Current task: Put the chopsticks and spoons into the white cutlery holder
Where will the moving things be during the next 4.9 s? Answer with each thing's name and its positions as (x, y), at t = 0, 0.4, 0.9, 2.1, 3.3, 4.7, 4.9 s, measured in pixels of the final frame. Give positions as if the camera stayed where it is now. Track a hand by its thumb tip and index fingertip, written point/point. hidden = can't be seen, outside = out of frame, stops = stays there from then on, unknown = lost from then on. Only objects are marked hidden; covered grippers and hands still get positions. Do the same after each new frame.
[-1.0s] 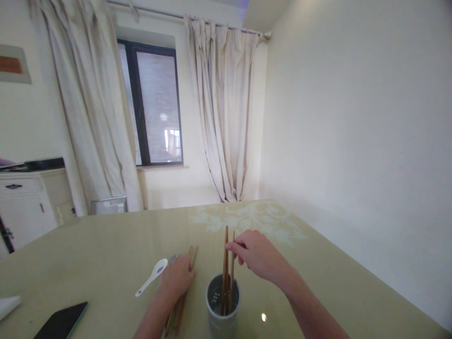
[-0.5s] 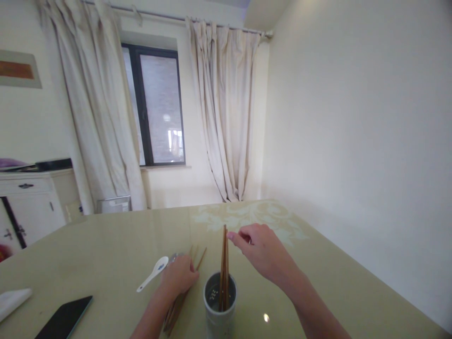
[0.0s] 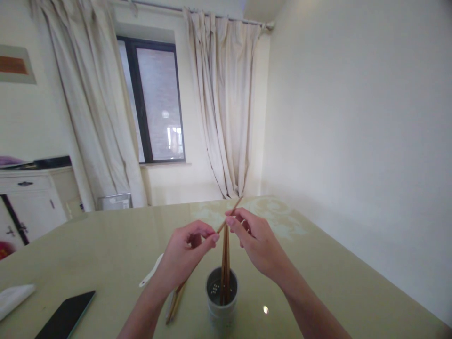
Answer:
small metal spoon: hidden hidden hidden hidden (174, 280) (232, 243) (227, 249)
wooden chopstick: (218, 231) (234, 244) (232, 260) hidden hidden hidden hidden
wooden chopstick: hidden hidden hidden (179, 284) (233, 245) hidden hidden
left hand: (217, 234)/(212, 239) (192, 247)/(192, 250) (187, 265)/(190, 263) (183, 258)/(184, 260) (172, 252)/(171, 257) (217, 250)/(219, 256) (221, 261)/(222, 266)
right hand: (228, 216)/(226, 224) (238, 219)/(240, 232) (228, 241)/(236, 259) (228, 233)/(229, 242) (236, 215)/(239, 230) (235, 223)/(235, 235) (227, 231)/(231, 248)

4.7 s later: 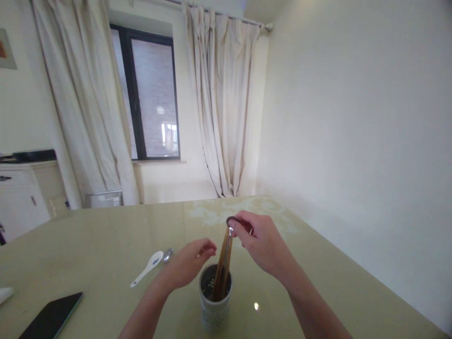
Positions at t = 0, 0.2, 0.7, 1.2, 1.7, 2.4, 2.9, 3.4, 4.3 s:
white ceramic spoon: (149, 266) (149, 266) hidden hidden hidden (157, 255) (207, 236) (225, 247) (222, 275)
small metal spoon: (228, 241) (223, 247) (219, 264) (218, 263) stops
large metal spoon: (166, 258) (166, 258) (155, 278) (163, 267) (211, 250) (213, 268) (210, 275) stops
left hand: (212, 248)/(214, 254) (217, 259)/(217, 264) (163, 253)/(161, 257) (168, 259)/(166, 262) (214, 243)/(208, 251) (159, 259)/(158, 257) (217, 236)/(212, 235) (213, 231)/(207, 237) (218, 291)/(190, 256)
right hand: (231, 221)/(231, 233) (223, 229)/(228, 246) (216, 248)/(215, 254) (218, 242)/(221, 259) (224, 221)/(221, 230) (217, 254)/(215, 260) (215, 230)/(215, 239) (228, 226)/(230, 236) (224, 264)/(224, 263)

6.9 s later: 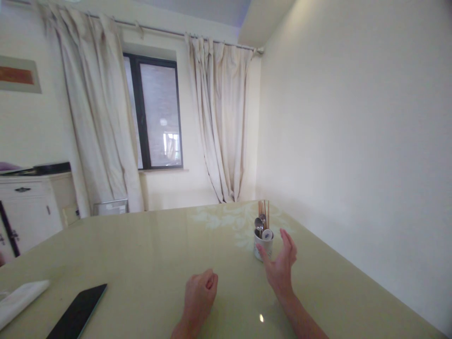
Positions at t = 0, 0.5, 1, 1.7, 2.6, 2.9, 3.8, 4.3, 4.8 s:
white cutlery holder: (263, 246) (259, 247) (219, 263) (205, 262) (226, 300) (229, 325) (229, 325) (217, 310) (219, 287)
white ceramic spoon: (268, 235) (262, 236) (222, 249) (208, 250) (231, 287) (236, 300) (236, 300) (227, 284) (229, 270)
small metal spoon: (262, 221) (256, 221) (216, 233) (201, 236) (226, 265) (227, 284) (227, 284) (215, 264) (222, 249)
large metal spoon: (258, 228) (254, 229) (212, 242) (198, 245) (219, 274) (219, 295) (219, 295) (210, 274) (216, 256)
bundle of wooden chopsticks: (264, 215) (258, 215) (216, 223) (199, 224) (218, 242) (215, 248) (189, 215) (160, 293) (167, 297)
left hand: (211, 274)/(208, 289) (208, 273)/(205, 285) (221, 273)/(203, 244) (212, 262)/(201, 253) (235, 310)/(225, 269) (212, 300)/(209, 256) (169, 184)/(175, 186) (183, 244)/(180, 247) unknown
right hand: (260, 245)/(282, 230) (254, 246)/(269, 231) (215, 265)/(220, 246) (214, 262)/(220, 249) (231, 260)/(218, 250) (225, 253)/(219, 255) (216, 263)/(205, 269) (204, 294)/(204, 267) (208, 269)/(213, 250)

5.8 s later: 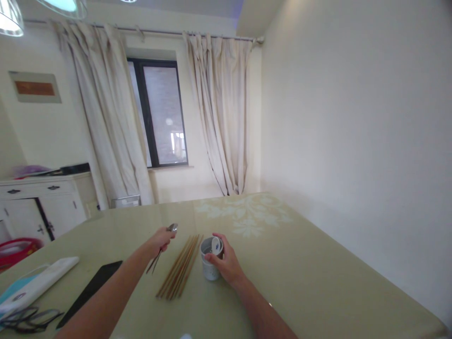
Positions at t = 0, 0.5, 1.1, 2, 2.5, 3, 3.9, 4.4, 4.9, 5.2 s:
white cutlery holder: (210, 261) (210, 261) (210, 255) (211, 254) (211, 255) (219, 245) (202, 242) (202, 242) (212, 250) (219, 254)
white ceramic spoon: (217, 246) (216, 246) (211, 241) (165, 223) (165, 249) (169, 248) (188, 249) stops
small metal spoon: (163, 247) (179, 251) (176, 255) (173, 260) (173, 260) hidden hidden hidden hidden hidden
large metal spoon: (160, 247) (174, 251) (180, 250) (193, 248) stops
bundle of wooden chopsticks: (180, 268) (180, 268) (180, 268) (180, 268) (180, 268) (182, 260) stops
left hand: (182, 223)/(174, 228) (188, 243)/(185, 244) (211, 236)/(214, 234) (174, 217)/(177, 225) (161, 250)/(164, 247) (187, 261)/(179, 246) (172, 249)/(174, 252) (190, 257)/(187, 244) (194, 267)/(201, 254) (198, 271)/(204, 259)
right hand: (204, 255)/(212, 236) (204, 260)/(211, 238) (204, 257)/(208, 238) (174, 226)/(172, 233) (191, 252)/(200, 231) (208, 237)/(213, 225) (241, 227)/(237, 232) (212, 241)/(218, 235) (207, 262)/(211, 241) (214, 270)/(216, 247)

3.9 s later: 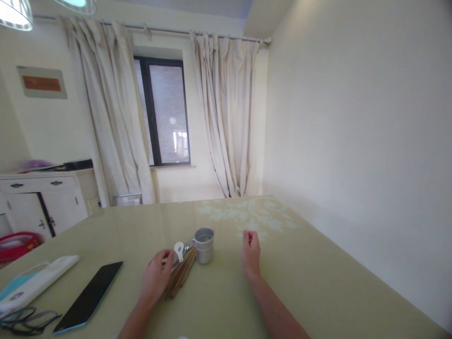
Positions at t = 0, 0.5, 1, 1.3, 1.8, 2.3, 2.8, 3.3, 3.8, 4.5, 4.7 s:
white cutlery holder: (204, 246) (204, 246) (215, 254) (222, 259) (221, 261) stops
wooden chopstick: hidden hidden hidden hidden hidden (225, 223) (225, 229) (224, 235) stops
left hand: (173, 252)/(175, 254) (191, 261)/(189, 247) (196, 271)/(202, 257) (199, 276)/(206, 263) (199, 272)/(198, 277) (208, 235)/(209, 238) (206, 260)/(207, 260) (211, 266)/(213, 261) (211, 258)/(209, 262) (207, 214)/(202, 221) (208, 212)/(206, 219)
right hand: (245, 231)/(240, 236) (215, 245)/(220, 239) (210, 267)/(214, 245) (216, 276)/(219, 252) (214, 285)/(223, 246) (228, 222)/(225, 220) (223, 227)/(224, 234) (220, 231)/(223, 245) (218, 233)/(221, 247) (218, 231)/(221, 240) (220, 225)/(224, 232)

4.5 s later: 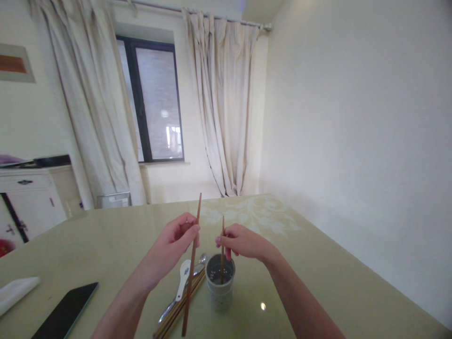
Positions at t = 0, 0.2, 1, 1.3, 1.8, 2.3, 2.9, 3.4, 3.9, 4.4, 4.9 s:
wooden chopstick: (192, 265) (191, 254) (230, 233) (228, 247) stops
wooden chopstick: hidden hidden hidden hidden hidden (196, 262) (241, 239) (229, 249) stops
wooden chopstick: hidden hidden hidden hidden hidden hidden hidden hidden (187, 284) (229, 231) (234, 243)
left hand: (203, 225)/(198, 233) (204, 222)/(202, 230) (203, 243)/(204, 248) (203, 277)/(204, 277) (208, 279)/(209, 275) (206, 242)/(206, 244) (201, 269)/(202, 271) (202, 277)/(201, 276) (196, 252)/(192, 258) (206, 228)/(206, 239) (202, 269)/(203, 269)
right hand: (217, 241)/(220, 252) (219, 234)/(224, 241) (238, 206)/(238, 216) (228, 227)/(230, 239) (228, 227)/(230, 241) (225, 215)/(227, 227) (250, 199)/(251, 208) (230, 221)/(232, 222) (230, 209)/(231, 212) (239, 199)/(236, 205) (234, 214)/(237, 228)

